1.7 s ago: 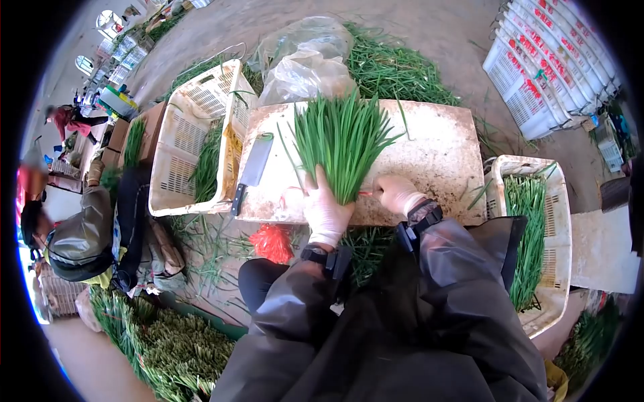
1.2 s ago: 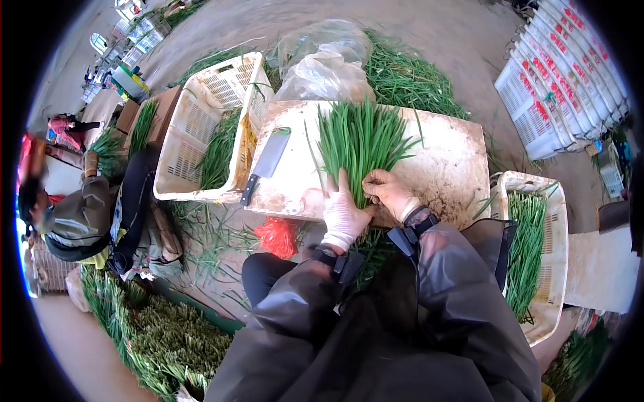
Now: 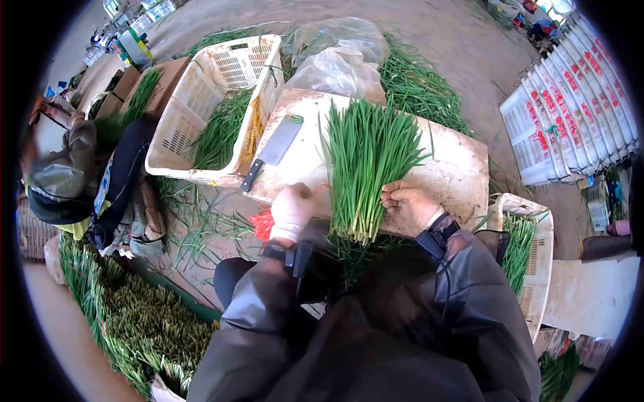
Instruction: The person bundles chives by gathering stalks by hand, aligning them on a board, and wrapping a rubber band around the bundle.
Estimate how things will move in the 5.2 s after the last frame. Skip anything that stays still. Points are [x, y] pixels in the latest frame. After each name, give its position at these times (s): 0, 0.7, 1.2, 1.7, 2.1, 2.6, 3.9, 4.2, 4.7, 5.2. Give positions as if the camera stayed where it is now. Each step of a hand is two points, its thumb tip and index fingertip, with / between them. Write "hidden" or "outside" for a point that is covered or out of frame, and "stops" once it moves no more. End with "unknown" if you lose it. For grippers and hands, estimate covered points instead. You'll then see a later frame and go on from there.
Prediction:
red band: [382, 193] [382, 194] [380, 183] [376, 179] [379, 180] [384, 182] [390, 186] [398, 185] [400, 187] [402, 189]
left hand: [310, 197]/[307, 196] [356, 184]/[354, 180] [373, 182]/[371, 177] [372, 180]/[369, 174] [374, 182]/[374, 173] [379, 177]/[379, 176] [383, 195]/[382, 182] [392, 191]/[392, 177] [401, 199]/[418, 167] [393, 198]/[405, 179]
right hand: [391, 193]/[385, 189] [386, 199]/[382, 192] [387, 187]/[389, 183] [383, 185]/[386, 182] [381, 184]/[385, 182] [384, 185]/[384, 178] [422, 182]/[422, 182] [421, 181]/[418, 182] [414, 180]/[413, 179] [424, 180]/[422, 182]

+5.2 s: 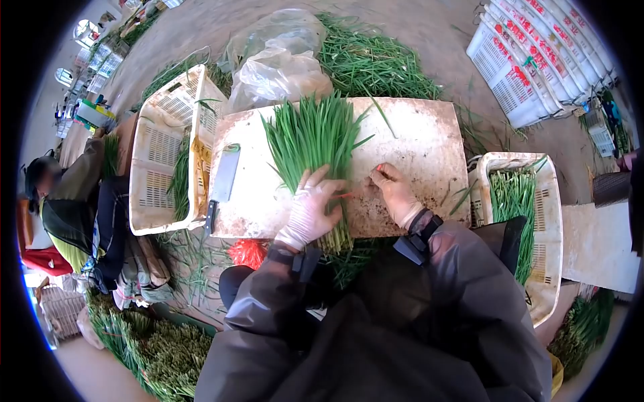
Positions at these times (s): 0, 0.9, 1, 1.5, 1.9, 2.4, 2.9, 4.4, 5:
bundle of green chives: [316, 159] [311, 168] [311, 167] [311, 166] [318, 194] [290, 140] [350, 163] [357, 171] [354, 178]
red band: [342, 196] [322, 198] [320, 198] [321, 196] [330, 226] [337, 220] hidden hidden hidden
left hand: [335, 208]/[342, 185] [328, 203]/[286, 189] [328, 202]/[288, 189] [296, 190]/[291, 193] [320, 217]/[329, 208] [330, 222]/[306, 177] [336, 237]/[327, 204] [341, 234]/[347, 226] [321, 215]/[336, 202]
right hand: [372, 174]/[370, 177] [348, 214]/[349, 211] [346, 214]/[346, 210] [343, 192]/[352, 191] [344, 221]/[352, 213] [325, 232]/[321, 195] [332, 228]/[327, 213] [326, 238]/[321, 222] [328, 235]/[324, 219]

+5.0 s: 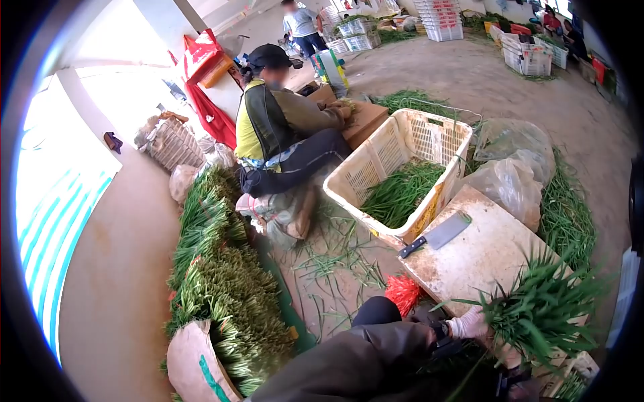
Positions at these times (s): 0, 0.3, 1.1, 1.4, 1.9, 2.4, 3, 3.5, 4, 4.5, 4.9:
bundle of green chives: [533, 310] [530, 311] [530, 278] [501, 290] [502, 291] [500, 289] [500, 289] [493, 267] [475, 299] [485, 303] [483, 298]
left hand: [502, 317]/[511, 316] [491, 333]/[502, 326] [500, 334]/[513, 311] [497, 330]/[503, 315] [497, 324]/[498, 320] [498, 324]/[502, 312] [498, 325]/[498, 312] [496, 316]/[508, 287] [498, 329]/[519, 306] [507, 315]/[519, 303] [506, 313]/[525, 304]
right hand: [488, 333]/[492, 320] [487, 332]/[491, 320] [499, 340]/[506, 319] [505, 332]/[513, 314] [515, 325]/[517, 323] [514, 335]/[515, 328] [528, 306]/[525, 309] [526, 301]/[523, 303] [481, 348]/[484, 348] [500, 324]/[500, 323] [482, 335]/[483, 335]

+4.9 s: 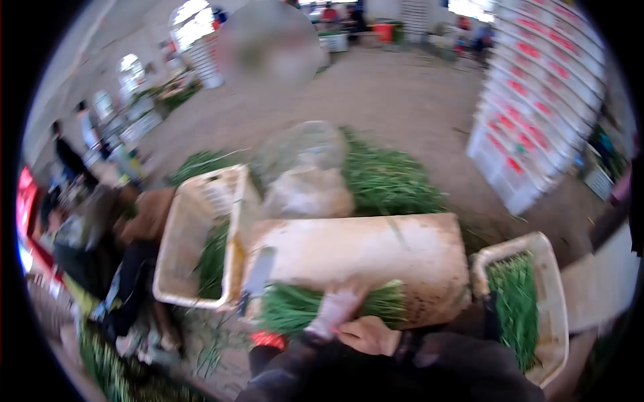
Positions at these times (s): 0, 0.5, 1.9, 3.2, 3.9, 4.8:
left hand: [356, 301]/[366, 282] [361, 308]/[365, 293] [361, 308]/[360, 292] [362, 310]/[354, 280] [361, 300]/[360, 279] [363, 312]/[358, 290]
right hand: [338, 338]/[342, 336] [340, 336]/[350, 339] [358, 313]/[355, 305] [347, 311]/[350, 314] stops

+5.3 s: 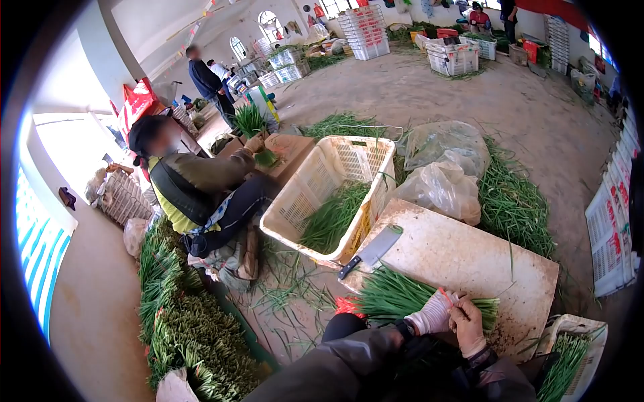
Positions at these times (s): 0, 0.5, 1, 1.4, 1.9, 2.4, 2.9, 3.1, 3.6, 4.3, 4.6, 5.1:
bundle of green chives: [418, 300] [416, 301] [429, 306] [427, 302] [439, 306] [441, 305] [445, 309] [442, 309] [441, 313] [436, 315] stops
short red tie strip: [446, 295] [452, 294] [441, 296] [447, 292] [444, 299] [433, 312] [481, 317] [475, 324] [459, 341] [435, 363] stops
left hand: [459, 323]/[468, 297] [452, 325]/[454, 316] [452, 311]/[459, 292] [451, 300]/[455, 288] [459, 315]/[470, 299] [463, 314]/[469, 309] [464, 338]/[480, 301] [462, 337]/[479, 302] [456, 336]/[476, 317] [454, 338]/[476, 314] stops
right hand: [451, 309]/[451, 315] [453, 308]/[451, 304] [449, 308]/[450, 309] [453, 306]/[455, 303] [451, 310]/[451, 312] [445, 319]/[445, 318] [503, 302]/[501, 294] [512, 303]/[512, 302] [506, 309]/[507, 298] [495, 336]/[490, 329] [515, 336]/[516, 327] [483, 349]/[481, 346]

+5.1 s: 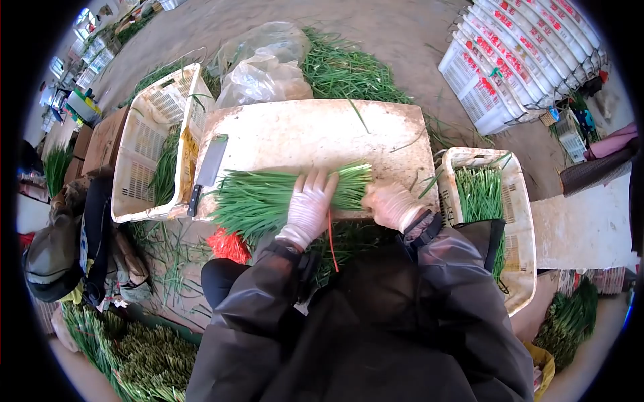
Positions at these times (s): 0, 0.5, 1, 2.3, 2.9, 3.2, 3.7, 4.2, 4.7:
bundle of green chives: [290, 197] [288, 198] [285, 200] [272, 182] [304, 178] [307, 175] [310, 178] stops
red band: hidden hidden hidden [307, 221] [326, 239] [323, 236] [319, 240] [319, 243] [325, 241]
short red tie strip: [332, 243] [331, 243] [338, 246] [253, 181] [273, 185] [280, 179] [283, 179] [292, 179] [298, 177]
left hand: [333, 212]/[335, 171] [328, 203]/[335, 173] [328, 217]/[331, 182] [284, 192]/[283, 182] [302, 195]/[308, 187] [306, 192]/[305, 180] [308, 194]/[307, 182] [318, 198]/[311, 184] [324, 201]/[318, 183]
right hand: [371, 207]/[367, 206] [348, 182]/[351, 155] [358, 167]/[361, 152] [300, 247]/[318, 195] [317, 194]/[323, 147] [324, 180]/[315, 155] [319, 191]/[321, 167] [322, 192]/[328, 172] [326, 181]/[330, 176]

